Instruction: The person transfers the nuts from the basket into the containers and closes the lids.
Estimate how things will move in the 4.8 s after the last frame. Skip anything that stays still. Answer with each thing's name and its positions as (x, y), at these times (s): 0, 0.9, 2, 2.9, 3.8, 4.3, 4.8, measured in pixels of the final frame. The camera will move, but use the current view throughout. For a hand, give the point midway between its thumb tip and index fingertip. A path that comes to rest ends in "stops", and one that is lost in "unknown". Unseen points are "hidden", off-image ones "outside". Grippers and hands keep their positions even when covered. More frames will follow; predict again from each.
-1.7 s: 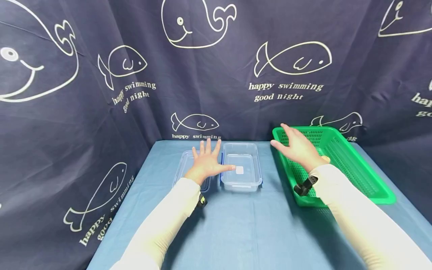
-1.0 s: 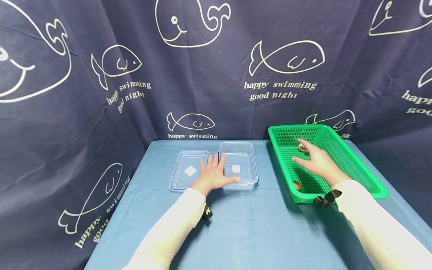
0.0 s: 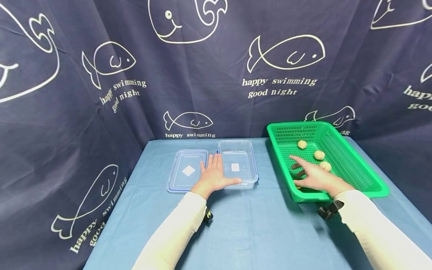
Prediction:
walnut: (298, 186) (301, 185) (295, 173) (290, 159) (272, 144) (262, 140) (253, 138)
right hand: (296, 170) (295, 175) (299, 165) (295, 153) (278, 139) (267, 136) (259, 134)

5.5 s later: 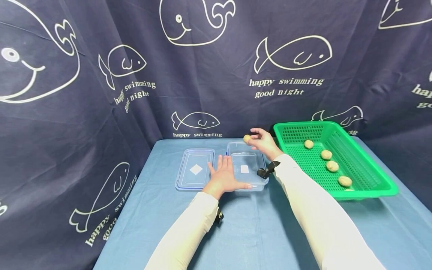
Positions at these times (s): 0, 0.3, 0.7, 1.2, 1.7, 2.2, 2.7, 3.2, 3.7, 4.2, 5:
walnut: (247, 139) (245, 141) (241, 144) (239, 145) (237, 147) (236, 152) (236, 162) stops
right hand: (254, 136) (250, 139) (247, 141) (245, 142) (243, 144) (242, 143) (246, 137) (268, 126) (289, 119) (303, 119) (311, 126)

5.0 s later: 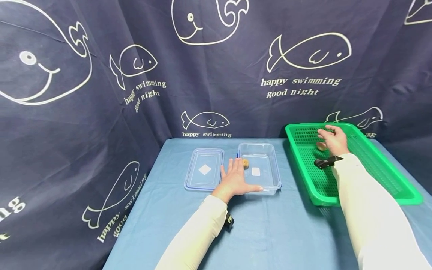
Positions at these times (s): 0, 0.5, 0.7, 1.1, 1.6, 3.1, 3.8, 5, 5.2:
walnut: (321, 146) (321, 146) (321, 146) (323, 146) (322, 147) (316, 136) (307, 129) (279, 129) (274, 130)
right hand: (326, 128) (328, 132) (328, 134) (329, 139) (328, 141) (324, 131) (314, 124) (286, 124) (282, 126)

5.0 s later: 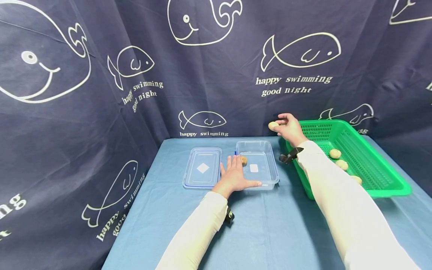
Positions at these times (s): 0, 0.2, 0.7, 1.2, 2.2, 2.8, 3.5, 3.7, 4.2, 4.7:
walnut: (273, 126) (269, 128) (262, 131) (255, 136) (247, 145) (243, 155) stops
right hand: (280, 122) (277, 123) (269, 127) (261, 133) (253, 142) (252, 142) (275, 124) (287, 122) (316, 123) (334, 128)

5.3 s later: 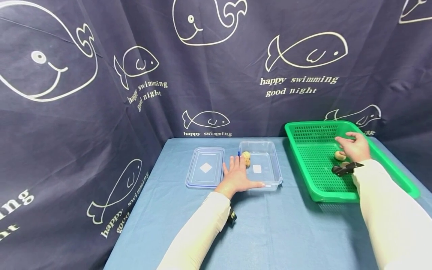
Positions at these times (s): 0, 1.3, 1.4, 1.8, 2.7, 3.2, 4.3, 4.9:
walnut: (340, 155) (339, 155) (339, 155) (335, 149) (317, 138) (309, 131) (283, 126) (266, 131)
right hand: (345, 135) (347, 149) (347, 149) (342, 142) (322, 135) (313, 127) (288, 121) (271, 127)

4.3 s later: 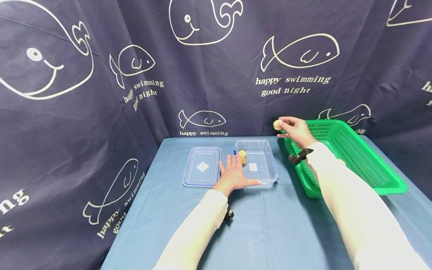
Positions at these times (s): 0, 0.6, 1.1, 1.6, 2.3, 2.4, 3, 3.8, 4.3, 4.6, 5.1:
walnut: (278, 124) (262, 129) (255, 134) (250, 140) (249, 143) (247, 148) (250, 152) stops
right hand: (283, 120) (266, 126) (259, 130) (254, 136) (253, 140) (254, 140) (262, 128) (299, 126) (310, 147) (312, 156) (312, 155)

